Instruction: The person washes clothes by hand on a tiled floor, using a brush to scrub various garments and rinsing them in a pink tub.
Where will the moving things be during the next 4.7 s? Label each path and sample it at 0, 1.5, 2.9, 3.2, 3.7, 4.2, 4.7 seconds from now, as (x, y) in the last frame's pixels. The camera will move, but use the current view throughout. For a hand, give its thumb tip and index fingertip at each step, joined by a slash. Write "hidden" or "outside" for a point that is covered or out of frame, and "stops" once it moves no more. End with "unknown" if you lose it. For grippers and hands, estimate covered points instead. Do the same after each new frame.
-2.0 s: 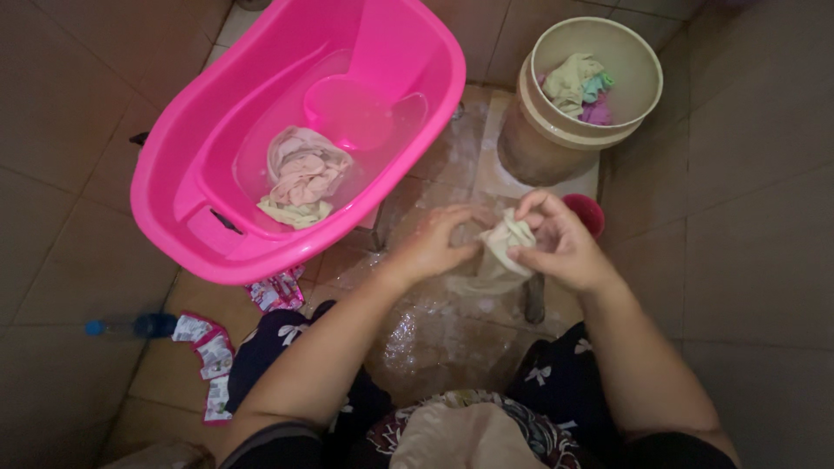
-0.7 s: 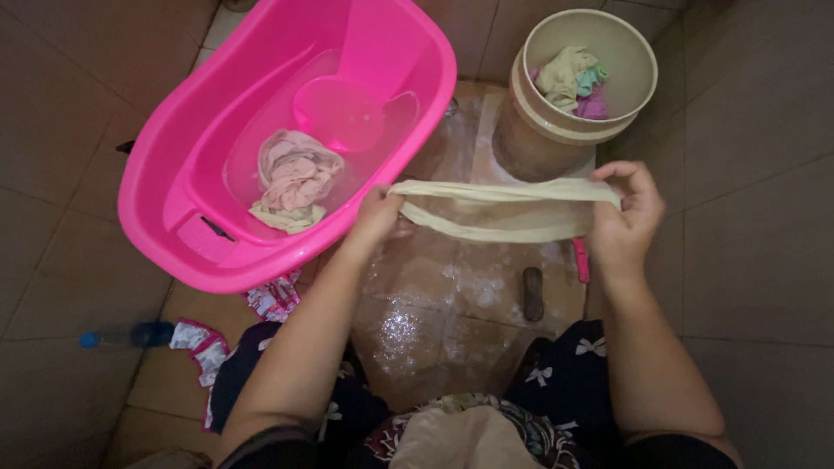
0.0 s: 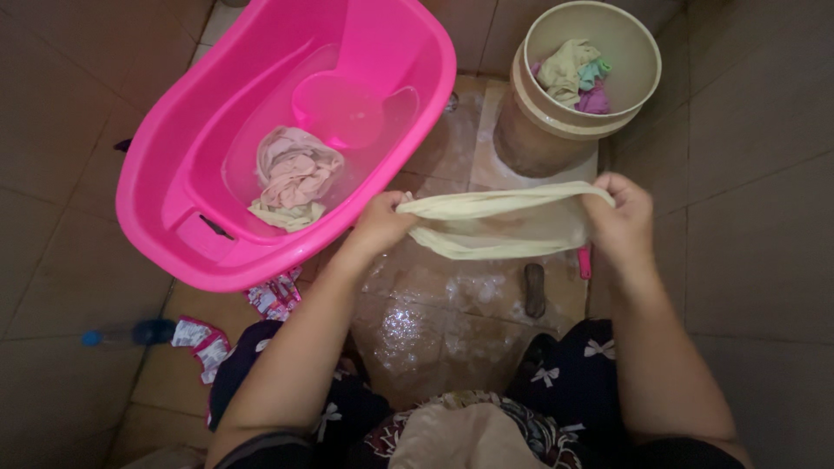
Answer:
cream tank top: (502, 221) (501, 206) (477, 201) (455, 227) (423, 264) stops
peach pink tank top: (297, 177) (297, 177) (297, 177) (297, 177) (297, 177) (300, 179) (267, 133)
left hand: (418, 215)/(418, 212) (393, 206)/(379, 206) (367, 175)/(381, 169) (369, 224)/(364, 222) (335, 231)/(323, 226) (298, 211)/(279, 200) (265, 129)/(274, 122)
right hand: (578, 192)/(582, 201) (617, 174)/(611, 166) (580, 190)/(567, 188) (536, 244)/(524, 247) (455, 293)/(441, 275) (342, 279)/(320, 264) (351, 258)/(333, 229)

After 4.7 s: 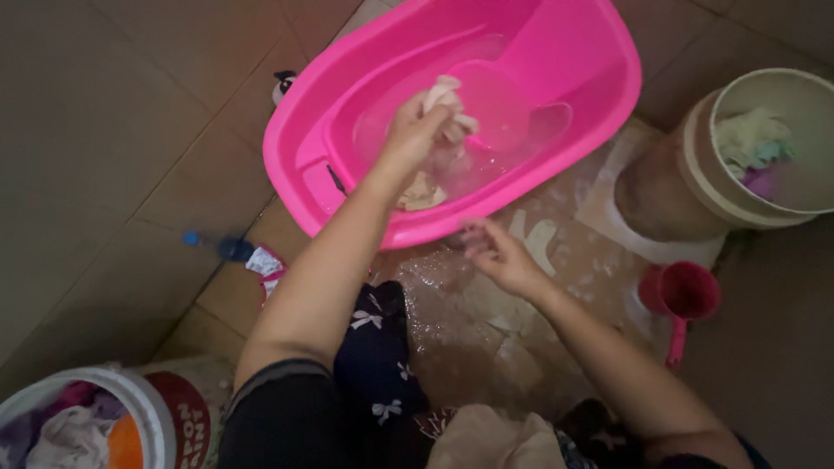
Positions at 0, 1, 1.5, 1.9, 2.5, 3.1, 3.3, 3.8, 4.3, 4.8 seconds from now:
peach pink tank top: (446, 111) (599, 223) (631, 262) (609, 296) (610, 252) (608, 244) (621, 245) (601, 265) (589, 255) (541, 277)
scrub brush: (626, 357) (626, 357) (626, 357) (626, 357) (626, 357) (626, 357) (626, 357) (626, 357) (626, 357) (632, 329)
left hand: (451, 108)/(457, 102) (553, 182)/(557, 173) (623, 243)/(616, 202) (619, 270)/(613, 256) (542, 206)/(557, 203) (549, 236)/(574, 176) (556, 221)/(598, 196) (565, 213)/(579, 206) (549, 238)/(557, 236) (508, 293)/(514, 274)
right hand: (472, 256)/(464, 222) (716, 270)/(705, 266) (720, 269)/(697, 268) (690, 270)/(671, 267) (739, 286)/(725, 268) (733, 300)/(719, 293) (751, 304)/(731, 293) (724, 304)/(738, 299) (669, 296)/(663, 289) (589, 337)/(630, 320)

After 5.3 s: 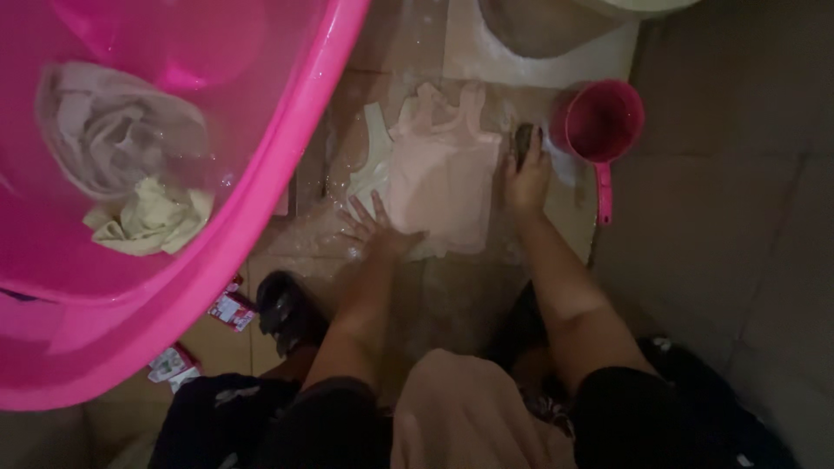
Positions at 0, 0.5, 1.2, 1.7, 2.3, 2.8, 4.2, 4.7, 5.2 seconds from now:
cream tank top: (371, 169) (371, 169) (371, 169) (371, 169) (371, 169) (371, 169) (371, 169) (371, 169) (378, 189)
peach pink tank top: (440, 176) (440, 176) (440, 176) (440, 176) (440, 176) (440, 176) (440, 176) (440, 176) (452, 163)
scrub brush: (524, 146) (524, 168) (445, 132) (383, 202) (375, 154) (433, 210) (391, 183) (414, 175) (526, 221)
left hand: (428, 236)/(369, 192) (426, 228)/(361, 204) (420, 238)/(357, 203) (418, 231)/(347, 202) (415, 236)/(346, 206) (416, 228)/(343, 199) (412, 234)/(344, 199) (413, 239)/(350, 205) (412, 233)/(406, 224)
right hand: (511, 158)/(541, 128) (530, 156)/(547, 133) (440, 143)/(447, 117) (381, 207)/(379, 197) (380, 166)/(370, 151) (442, 219)/(431, 205) (400, 167)/(396, 147) (417, 187)/(415, 178) (502, 231)/(522, 204)

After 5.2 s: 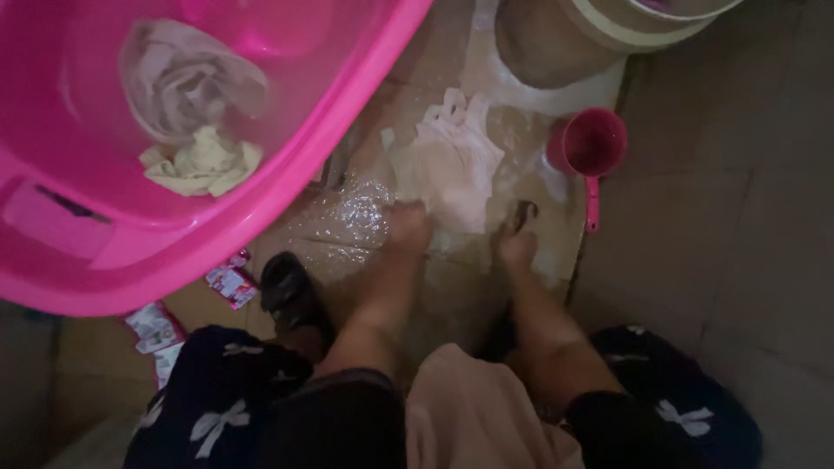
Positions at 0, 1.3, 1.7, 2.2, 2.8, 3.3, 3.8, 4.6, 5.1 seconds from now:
peach pink tank top: (456, 167) (452, 231) (480, 245) (485, 212) (662, 79) hidden hidden hidden hidden
scrub brush: (523, 216) (550, 242) stops
pale lilac garment: (190, 81) (190, 81) (190, 81) (190, 81) (190, 81) (190, 81) (190, 81) (337, 36) (472, 126)
pale yellow cloth: (202, 164) (202, 164) (202, 164) (202, 164) (202, 164) (202, 164) (231, 153) (318, 113) (434, 189)
left hand: (422, 217)/(416, 209) (443, 186)/(455, 182) (487, 247)/(489, 231) (494, 231)/(488, 206) (532, 189)/(514, 140) (433, 96)/(419, 54) (203, 182)/(161, 110) (263, 119)/(298, 75) (396, 202)/(430, 142)
right hand: (503, 220)/(522, 197) (471, 180)/(461, 179) (453, 215)/(461, 198) (459, 200)/(466, 192) (720, 102)/(687, 72) (497, 119)/(505, 75) (334, 170)/(329, 140) (327, 126)/(327, 75) (516, 230)/(528, 179)

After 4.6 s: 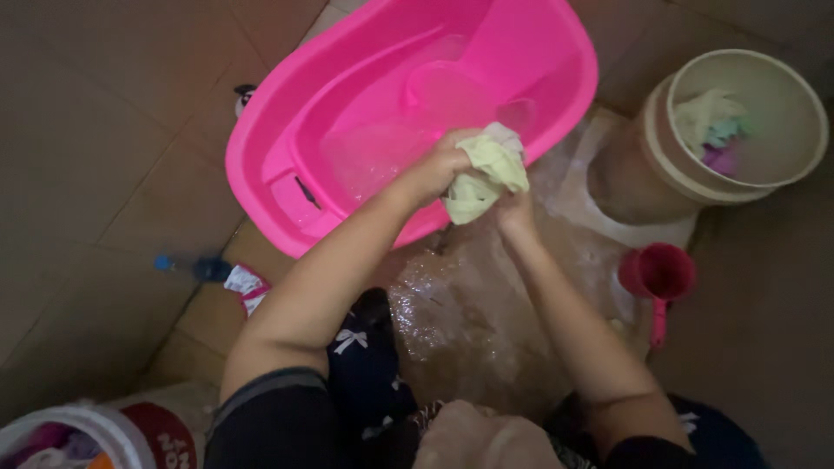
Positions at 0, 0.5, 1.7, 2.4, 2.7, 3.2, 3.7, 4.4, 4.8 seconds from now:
pale lilac garment: (502, 141) (584, 208) (650, 248) (605, 238) (601, 253) (649, 270) (685, 310) (648, 259) (591, 249)
pale yellow cloth: (482, 176) (559, 237) (498, 255) (487, 253) (499, 268) (516, 290) (522, 314) (542, 307) (561, 303)
left hand: (485, 157)/(505, 144) (542, 215)/(570, 190) (612, 290)/(598, 232) (606, 263)/(565, 236) (573, 238)/(560, 222) (576, 268)/(572, 247) (580, 298)/(590, 248) (606, 264)/(595, 281) (592, 234)/(606, 240)
right hand: (488, 183)/(499, 156) (610, 258)/(623, 227) (708, 269)/(724, 272) (673, 254)/(673, 247) (673, 252)/(665, 254) (770, 253)/(764, 255) (791, 307)/(756, 304) (730, 252)/(731, 227) (605, 293)/(617, 244)

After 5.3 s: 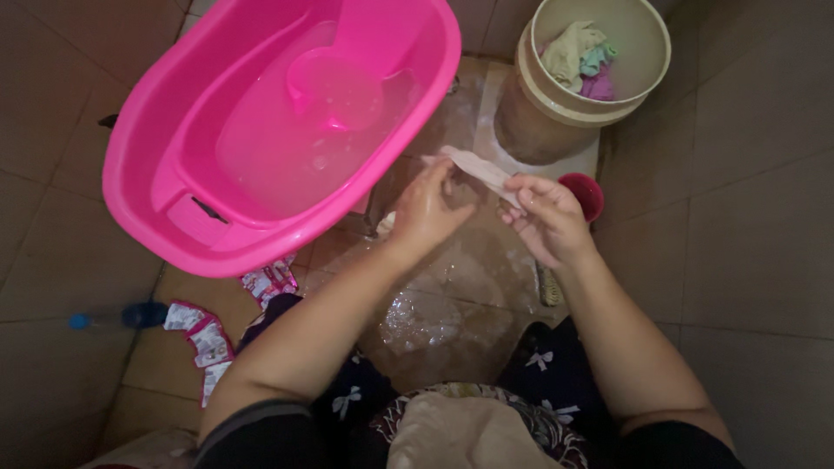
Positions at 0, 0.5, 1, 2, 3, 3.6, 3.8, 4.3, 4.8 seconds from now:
pale lilac garment: (480, 172) (515, 221) (511, 193) (485, 210) (474, 219) (466, 205) (468, 209) (478, 218) (459, 203)
pale yellow cloth: (387, 224) (425, 258) hidden hidden hidden (412, 267) (409, 260) (365, 263) (337, 241)
left hand: (473, 205)/(453, 161) (475, 213)/(479, 201) (475, 200)/(474, 192) (482, 201)/(476, 204) (469, 201)/(463, 208) (436, 181)/(430, 199) (422, 171)/(421, 182) (405, 198)/(385, 198) (344, 175)/(336, 161)
right hand: (526, 193)/(512, 186) (576, 200)/(561, 195) (564, 188)/(547, 183) (475, 220)/(484, 204) (487, 221)/(492, 214) (520, 199)/(520, 202) (514, 206)/(521, 195) (545, 198)/(538, 182) (576, 199)/(575, 194)

